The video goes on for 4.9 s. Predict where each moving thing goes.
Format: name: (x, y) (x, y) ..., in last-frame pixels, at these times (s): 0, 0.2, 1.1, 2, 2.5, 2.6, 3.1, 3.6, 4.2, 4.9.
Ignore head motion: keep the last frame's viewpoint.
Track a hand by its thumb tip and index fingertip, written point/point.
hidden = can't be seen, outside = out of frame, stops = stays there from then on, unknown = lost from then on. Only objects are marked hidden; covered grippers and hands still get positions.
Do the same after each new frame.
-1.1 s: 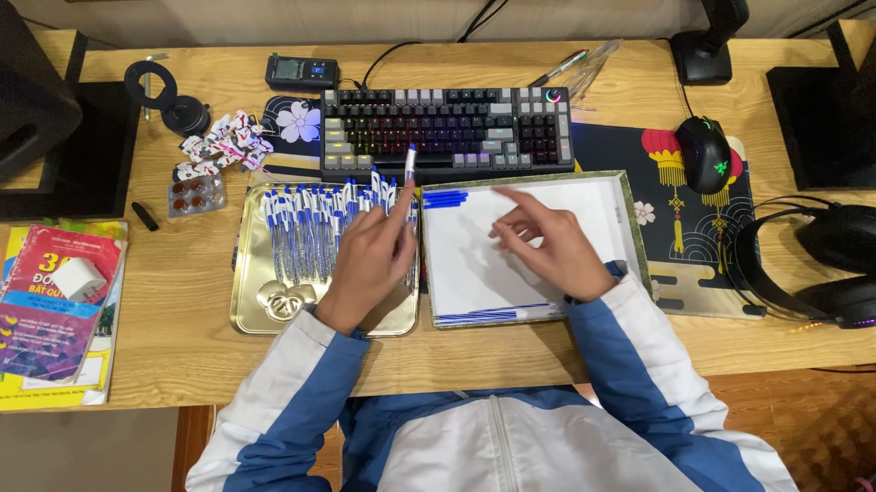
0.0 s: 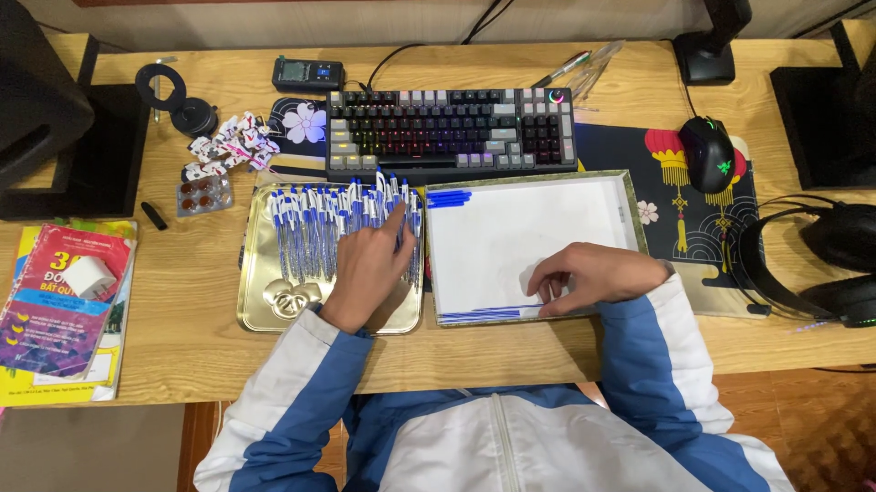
clear pen barrel with white grip: (547, 310) (547, 310) (560, 307) (503, 255) (503, 267) (504, 266) (503, 265) (500, 265) (502, 258) (488, 224)
left hand: (404, 226)/(402, 206) (407, 225)/(410, 211) (423, 234)/(434, 224) (462, 266)/(477, 243) (456, 263)/(469, 257) (456, 262)/(468, 257) (458, 264)/(470, 259) (457, 265)/(470, 258) (460, 260)/(467, 257) (438, 237)/(449, 223)
right hand: (541, 316)/(540, 302) (540, 316)/(536, 304) (578, 306)/(578, 301) (516, 261)/(506, 253) (597, 226)/(593, 208) (610, 226)/(608, 208) (625, 230)/(616, 219) (619, 227)/(606, 215) (602, 225)/(608, 229) (543, 209)/(540, 200)

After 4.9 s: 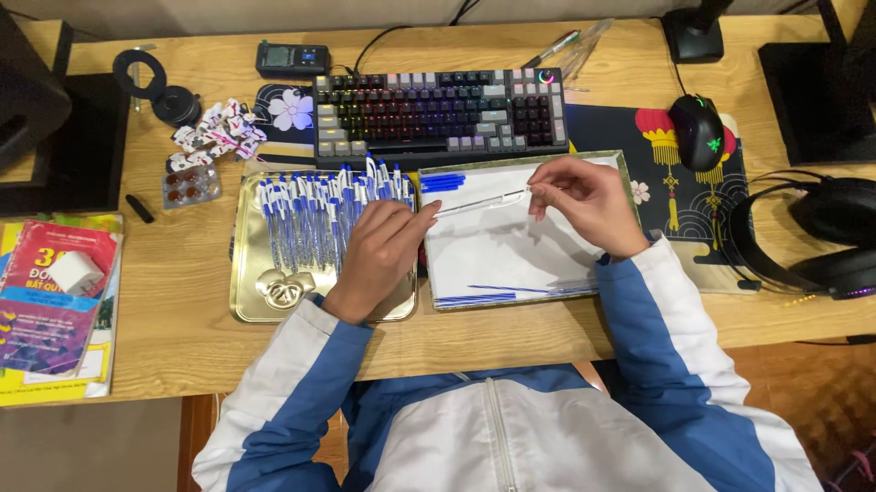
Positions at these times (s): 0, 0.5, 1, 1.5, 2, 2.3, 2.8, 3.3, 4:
clear pen barrel with white grip: (479, 205) (480, 207) (480, 204) (479, 209) (475, 218) (472, 221) (468, 222) (471, 220) (466, 211)
thin blue ink refill: (508, 288) (508, 288) (508, 288) (508, 288) (508, 288) (508, 288) hidden hidden (518, 228)
right hand: (534, 189)/(530, 180) (527, 195)/(524, 190) (530, 198)/(524, 191) (529, 205)/(522, 199) (520, 217)/(517, 210) (497, 261)/(478, 203) (471, 296)/(479, 291) (476, 285)/(483, 279) (512, 244)/(500, 239)

